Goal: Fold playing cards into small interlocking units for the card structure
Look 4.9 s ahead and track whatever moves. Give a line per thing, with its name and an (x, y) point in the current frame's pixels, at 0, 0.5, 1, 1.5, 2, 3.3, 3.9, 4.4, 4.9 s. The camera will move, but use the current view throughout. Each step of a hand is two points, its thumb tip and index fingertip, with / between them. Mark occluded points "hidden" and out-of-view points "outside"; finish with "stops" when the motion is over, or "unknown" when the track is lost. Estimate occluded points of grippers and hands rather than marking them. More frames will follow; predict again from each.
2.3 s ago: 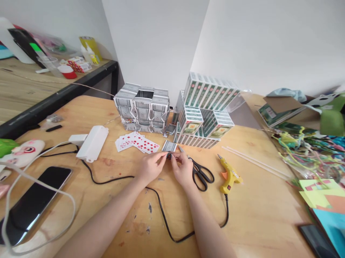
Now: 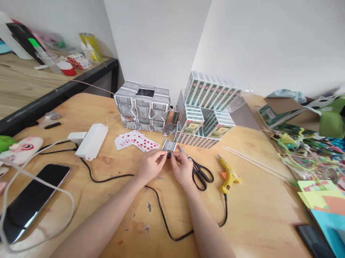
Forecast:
left hand: (165, 156)/(168, 154) (165, 154)/(169, 151) (165, 155)/(167, 156) (166, 156)/(167, 157) (164, 154)/(167, 152) (166, 156)/(170, 151) (166, 156)/(170, 151) (165, 155)/(168, 150) (165, 154)/(167, 147)
right hand: (172, 157)/(170, 155) (174, 155)/(171, 154) (173, 156)/(169, 155) (172, 158)/(169, 156) (173, 156)/(172, 150) (172, 157)/(170, 153) (173, 157)/(171, 153) (174, 154)/(172, 150) (175, 155)/(173, 148)

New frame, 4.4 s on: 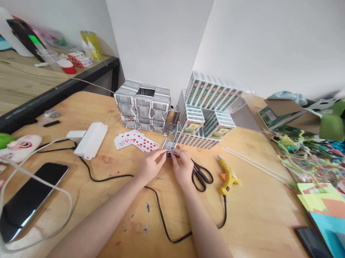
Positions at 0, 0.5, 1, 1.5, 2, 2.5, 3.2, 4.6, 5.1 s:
left hand: (165, 155)/(168, 151) (164, 155)/(167, 147) (161, 156)/(165, 145) (164, 154)/(170, 151) (161, 152)/(166, 149) (161, 152)/(167, 150) (156, 149)/(155, 146) (165, 162)/(164, 163) (164, 164)/(163, 164)
right hand: (174, 155)/(172, 151) (174, 155)/(172, 148) (174, 157)/(172, 146) (173, 157)/(175, 144) (174, 154)/(171, 149) (171, 155)/(167, 153) (180, 149)/(175, 147) (174, 153)/(173, 146) (170, 156)/(169, 149)

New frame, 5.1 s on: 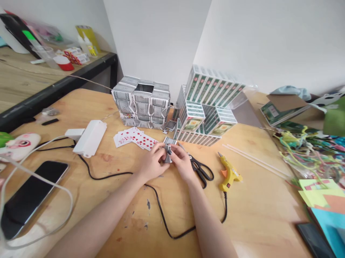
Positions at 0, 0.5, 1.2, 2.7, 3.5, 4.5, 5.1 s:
left hand: (164, 161)/(163, 162) (169, 165)/(167, 162) (171, 161)/(172, 147) (170, 159)/(169, 142) (166, 155)/(167, 142) (166, 158)/(171, 145) (161, 147)/(161, 152)
right hand: (170, 153)/(169, 146) (171, 154)/(172, 148) (170, 154)/(172, 144) (173, 158)/(173, 141) (173, 151)/(170, 154) stops

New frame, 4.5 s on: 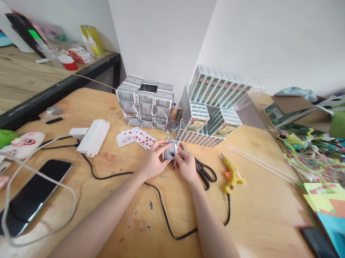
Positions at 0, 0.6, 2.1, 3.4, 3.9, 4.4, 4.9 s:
folded playing card unit: (170, 151) (170, 154) (172, 157) (175, 146) (173, 141) stops
red diamond playing card: (150, 142) (150, 142) (150, 142) (157, 143) (157, 143) (157, 146) (163, 148)
left hand: (169, 158)/(174, 145) (164, 147)/(164, 152) (170, 153)/(164, 163) (158, 148)/(157, 138) (159, 149)/(155, 138) (160, 150)/(153, 138) (155, 145)/(155, 144)
right hand: (174, 153)/(173, 156) (171, 156)/(172, 156) (176, 154)/(177, 157) (174, 154)/(171, 151) (176, 154)/(173, 148) (174, 155)/(171, 151) (175, 151)/(172, 148)

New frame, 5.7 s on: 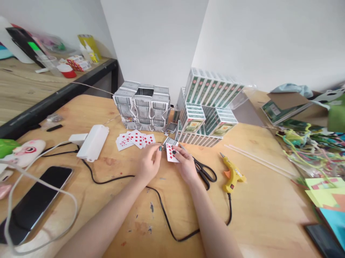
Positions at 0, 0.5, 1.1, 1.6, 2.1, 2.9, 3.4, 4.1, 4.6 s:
red diamond playing card: (149, 140) (153, 142) (160, 146) (168, 151) (165, 157) (166, 154) (168, 154) stops
left hand: (159, 151)/(163, 146) (158, 150)/(154, 142) (152, 146)/(159, 142) (172, 164)/(177, 164) (163, 151)/(161, 137) (164, 148)/(163, 142) (164, 150)/(163, 142) (160, 148)/(164, 144) (161, 151)/(165, 152)
right hand: (175, 153)/(173, 147) (175, 153)/(176, 144) (170, 156)/(170, 153) (178, 150)/(177, 147) (172, 154)/(173, 153) (174, 151)/(172, 156) (175, 151)/(172, 157) (174, 151)/(172, 156) (174, 153)/(173, 158)

